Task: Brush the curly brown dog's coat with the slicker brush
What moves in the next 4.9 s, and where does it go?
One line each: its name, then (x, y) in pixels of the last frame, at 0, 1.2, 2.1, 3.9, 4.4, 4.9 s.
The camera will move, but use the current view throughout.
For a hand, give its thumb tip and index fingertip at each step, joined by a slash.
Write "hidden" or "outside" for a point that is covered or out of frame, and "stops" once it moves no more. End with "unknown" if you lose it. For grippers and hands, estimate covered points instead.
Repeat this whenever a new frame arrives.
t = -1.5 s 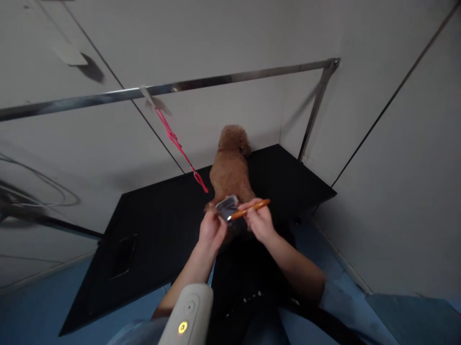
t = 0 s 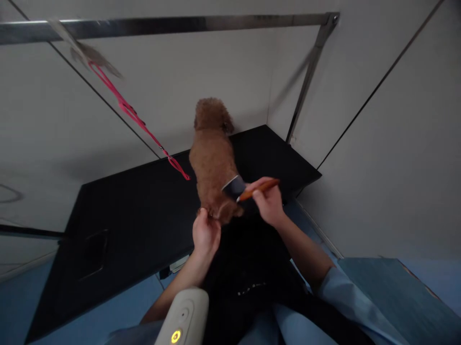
slicker brush with orange handle: (244, 194) (243, 192) (238, 187) (241, 198) (231, 203) (227, 204)
left hand: (205, 204)/(208, 206) (230, 218)/(225, 217) (221, 222)/(216, 223) (222, 222)/(221, 213) (225, 224)/(221, 222) (224, 223)/(217, 227)
right hand: (249, 190)/(250, 187) (249, 189)/(250, 185) (238, 192)/(239, 187) (251, 200)/(253, 197) (244, 199)/(244, 194) (239, 201)/(238, 195)

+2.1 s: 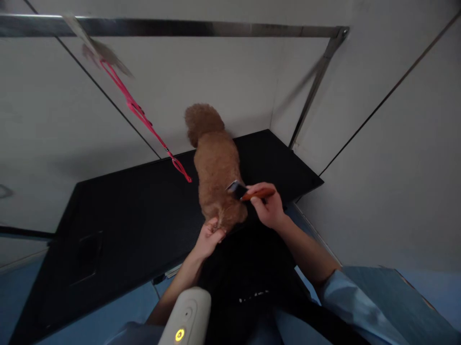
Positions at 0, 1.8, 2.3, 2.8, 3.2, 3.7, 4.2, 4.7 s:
slicker brush with orange handle: (247, 194) (249, 205) (240, 210) (236, 211) (254, 207) (271, 214) (256, 210) (256, 221)
left hand: (226, 229)/(221, 230) (227, 228)/(225, 219) (230, 231)/(226, 228) (229, 230)/(221, 233) (231, 229)/(227, 229) (235, 209)/(232, 214) (239, 211)/(235, 218) (246, 213)/(243, 220)
right hand: (247, 199)/(248, 193) (260, 208)/(262, 204) (253, 206)/(253, 201) (248, 208)/(248, 203) (256, 212)/(258, 207) (276, 211)/(278, 208) (268, 203)/(269, 200) (273, 212)/(274, 211)

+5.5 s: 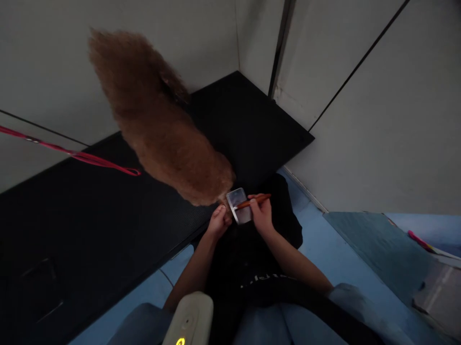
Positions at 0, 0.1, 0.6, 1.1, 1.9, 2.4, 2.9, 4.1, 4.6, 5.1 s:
slicker brush with orange handle: (243, 204) (242, 207) (239, 208) (223, 207) (237, 238) (236, 218) (214, 185) (234, 214) (169, 218) (166, 218)
curly brown dog: (162, 129) (157, 128) (157, 129) (174, 134) (172, 130) (173, 131) (165, 127) hidden (128, 209) (146, 195)
left hand: (229, 206)/(225, 211) (230, 205)/(225, 211) (229, 205)/(224, 212) (206, 204)/(208, 207) (221, 200)/(227, 198) (222, 198)/(233, 197) (216, 207)/(214, 217) unknown
right hand: (253, 199)/(254, 198) (254, 199)/(255, 198) (254, 197)/(256, 197) (231, 222)/(231, 226) (233, 239)/(231, 244) (237, 235)/(230, 238) (222, 218)/(212, 221) (235, 242)/(233, 223) (180, 211)/(184, 206) (170, 209)/(165, 200)

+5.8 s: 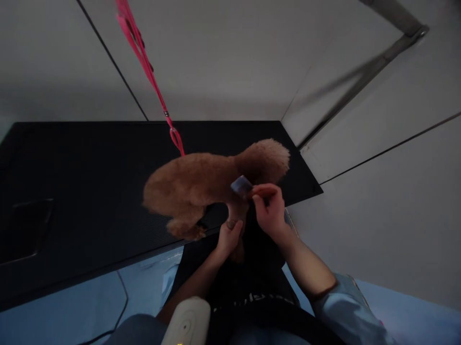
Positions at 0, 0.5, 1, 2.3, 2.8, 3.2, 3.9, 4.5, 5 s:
slicker brush with orange handle: (249, 191) (251, 202) (262, 201) (274, 213) (267, 221) (268, 229) (279, 234) (269, 251) (275, 243)
curly brown dog: (212, 180) (217, 183) (221, 184) (230, 177) (235, 180) (247, 179) (249, 181) (250, 179) (244, 177)
left hand: (244, 223)/(241, 226) (247, 233)/(243, 233) (248, 234)/(244, 231) (247, 249)/(243, 238) (246, 250)/(243, 241) (242, 247)/(241, 242) (253, 260)/(246, 261) (251, 262)/(244, 267) (238, 253)/(229, 270)
right hand: (248, 199)/(249, 192) (251, 208)/(253, 201) (263, 212)/(264, 205) (280, 220)/(282, 213) (275, 221)/(276, 214) (275, 230)/(278, 222) (283, 241)/(285, 234) (280, 249)/(283, 242) (286, 242)/(289, 236)

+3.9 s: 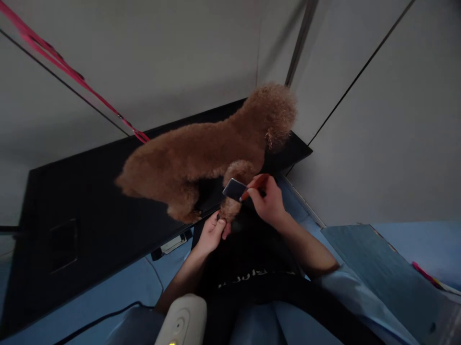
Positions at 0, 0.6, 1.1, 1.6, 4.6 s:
slicker brush with orange handle: (242, 191) (237, 207) (245, 201) (277, 163) (229, 185)
left hand: (228, 219)/(229, 224) (230, 223)/(229, 229) (219, 219)/(217, 235) (242, 161)/(244, 162) unknown
right hand: (247, 196)/(249, 189) (247, 203)/(250, 197) (256, 198)/(259, 192) (290, 178)/(279, 181) (230, 198)/(227, 201)

